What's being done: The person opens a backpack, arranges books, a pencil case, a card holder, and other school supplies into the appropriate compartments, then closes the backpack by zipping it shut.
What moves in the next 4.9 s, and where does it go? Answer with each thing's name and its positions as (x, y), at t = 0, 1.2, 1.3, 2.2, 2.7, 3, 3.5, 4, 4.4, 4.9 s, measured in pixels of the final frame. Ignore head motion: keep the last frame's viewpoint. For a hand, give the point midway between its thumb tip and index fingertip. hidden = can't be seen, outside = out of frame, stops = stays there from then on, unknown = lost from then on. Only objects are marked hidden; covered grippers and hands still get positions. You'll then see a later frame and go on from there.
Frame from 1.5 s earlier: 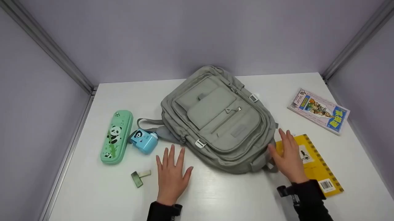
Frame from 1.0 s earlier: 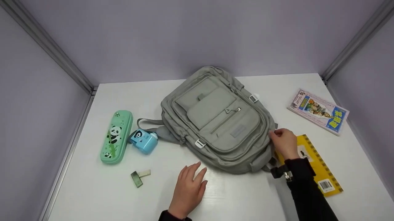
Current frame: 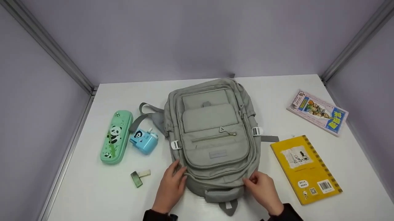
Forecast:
gray backpack: (213, 136) (211, 138) (211, 138) (211, 138) (211, 138) (211, 138) (211, 138) (211, 138) (213, 139) (221, 135)
left hand: (187, 170) (221, 188) (221, 188) (218, 181) (220, 181) (228, 184) (232, 188) (228, 193) (202, 188) (182, 180)
right hand: (247, 179) (256, 132) (256, 134) (254, 166) (233, 196) (224, 195) (233, 193) (236, 185) (244, 182) (264, 172)

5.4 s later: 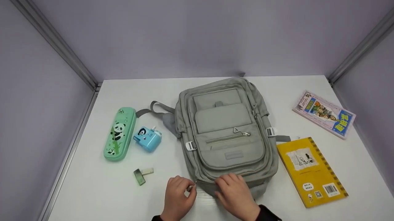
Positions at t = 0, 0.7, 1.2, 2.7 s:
left hand: (194, 185) (185, 162) (178, 144) (215, 172)
right hand: (216, 185) (230, 189) (234, 191) (283, 169)

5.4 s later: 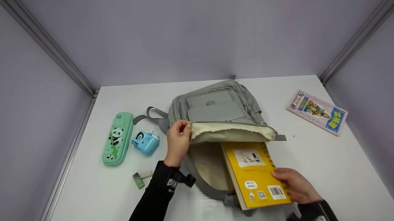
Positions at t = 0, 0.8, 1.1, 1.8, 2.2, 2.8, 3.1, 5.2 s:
yellow book: (255, 172) (227, 156) (231, 156) (226, 151) (223, 146) (218, 146) stops
pink and blue comic book: (317, 112) (317, 112) (317, 112) (317, 112) (317, 112) (317, 112) (317, 112) (300, 163)
right hand: (266, 170) (238, 152) (247, 150) (239, 139) (242, 136) (282, 133) (314, 124) (314, 179)

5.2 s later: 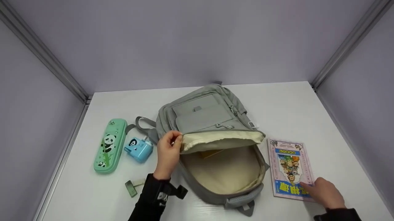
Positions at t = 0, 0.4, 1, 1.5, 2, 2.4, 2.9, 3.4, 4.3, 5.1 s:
pink and blue comic book: (291, 169) (291, 170) (306, 164) (268, 179) (225, 157) (218, 153) (212, 155) hidden hidden hidden
left hand: (184, 135) (183, 135) (183, 135) (183, 134) (183, 135) (183, 136) (184, 138) (202, 180) (168, 156) (174, 165)
right hand: (306, 185) (307, 189) (334, 171) (296, 174) (247, 149) (235, 145) (242, 145) (267, 161) (234, 182) (232, 182)

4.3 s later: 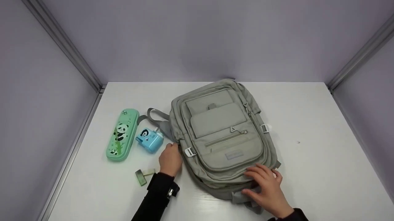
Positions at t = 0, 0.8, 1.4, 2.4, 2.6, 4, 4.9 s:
left hand: (179, 149) (183, 158) (191, 172) (209, 188) (202, 187) (205, 176) (188, 174)
right hand: (244, 179) (241, 178) (242, 174) (238, 177) (218, 185) (225, 192) (276, 180)

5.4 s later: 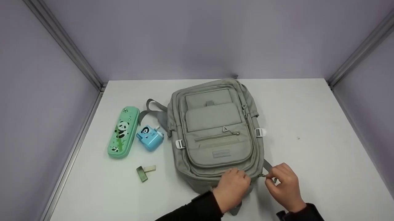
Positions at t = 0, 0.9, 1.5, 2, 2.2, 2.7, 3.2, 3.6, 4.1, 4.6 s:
gray backpack: (216, 136) (214, 141) (216, 144) (216, 143) (218, 143) (220, 136) stops
left hand: (243, 182) (227, 187) (210, 197) (211, 190) (217, 185) (231, 172) (233, 186) (221, 174) (204, 165) (211, 181)
right hand: (269, 176) (275, 156) (274, 141) (273, 148) (273, 151) (264, 159) (257, 161) (261, 125) (254, 110) (256, 115)

